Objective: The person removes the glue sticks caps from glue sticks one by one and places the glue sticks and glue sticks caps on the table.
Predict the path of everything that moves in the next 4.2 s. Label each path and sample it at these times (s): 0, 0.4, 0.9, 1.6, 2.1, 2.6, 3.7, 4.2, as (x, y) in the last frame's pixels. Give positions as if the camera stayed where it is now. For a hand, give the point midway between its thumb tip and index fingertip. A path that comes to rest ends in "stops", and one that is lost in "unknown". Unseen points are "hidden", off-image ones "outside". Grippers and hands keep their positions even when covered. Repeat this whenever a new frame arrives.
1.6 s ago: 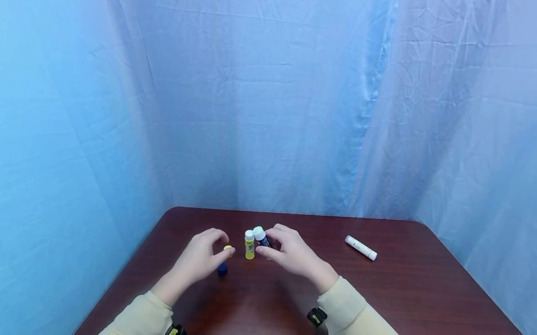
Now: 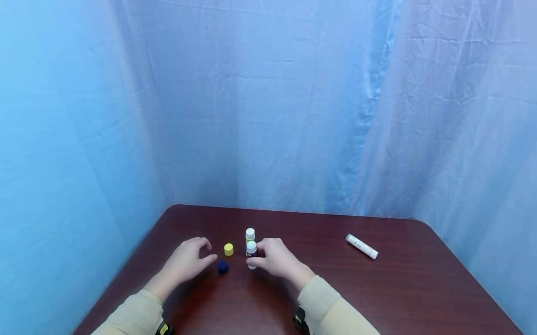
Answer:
left hand: (215, 253) (213, 258) (213, 262) (212, 265) (212, 261) (214, 245) (240, 235) (256, 238)
right hand: (251, 260) (248, 265) (248, 267) (247, 266) (249, 263) (256, 250) (279, 241) (293, 238)

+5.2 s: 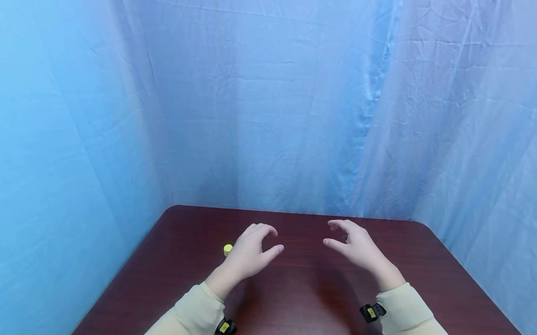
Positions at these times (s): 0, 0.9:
left hand: (281, 241) (300, 251)
right hand: (327, 232) (348, 228)

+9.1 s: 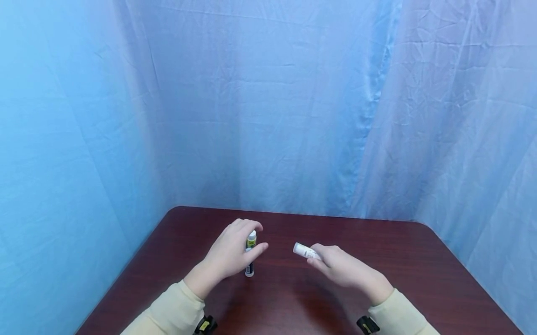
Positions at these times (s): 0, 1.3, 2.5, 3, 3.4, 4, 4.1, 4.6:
white glue stick: (310, 253) (304, 260) (303, 268) (303, 268) (302, 268) (301, 267) (300, 267) (297, 265)
clear plastic cap: (298, 248) (291, 255) (290, 265) (290, 265) (289, 265) (288, 263) (288, 263) (283, 260)
left hand: (266, 239) (290, 254) (296, 266) (294, 268) (292, 268) (289, 264) (287, 264) (281, 258)
right hand: (310, 260) (303, 267) (301, 274) (302, 276) (300, 278) (298, 275) (297, 275) (293, 273)

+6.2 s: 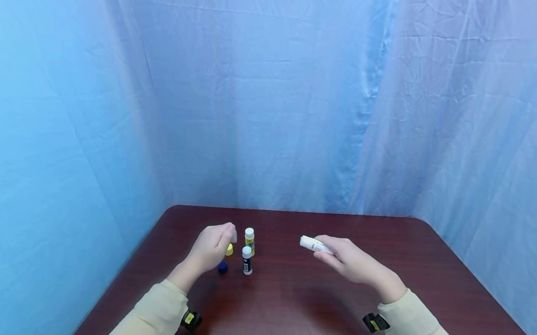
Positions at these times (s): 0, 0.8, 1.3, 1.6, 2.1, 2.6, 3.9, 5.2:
clear plastic cap: hidden (234, 237) (232, 236) (228, 232) (223, 239) (220, 253) (218, 280) (218, 288)

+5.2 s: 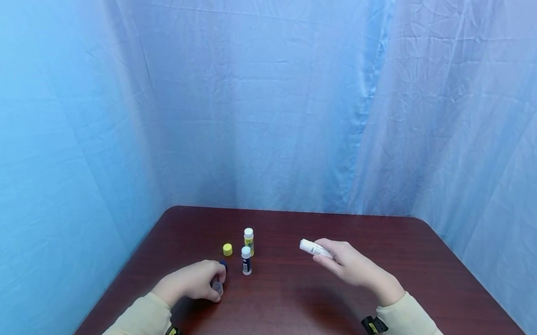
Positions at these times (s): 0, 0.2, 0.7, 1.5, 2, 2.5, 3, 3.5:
white glue stick: (317, 249) (317, 248) (313, 249) (292, 243) (271, 254) (262, 266) (251, 275) (247, 279)
left hand: (222, 290) (223, 287) (227, 276) (230, 259) (227, 262) (226, 268) (225, 276) (224, 279)
right hand: (314, 255) (314, 254) (310, 254) (288, 248) (269, 261) (260, 272) (251, 281) (249, 284)

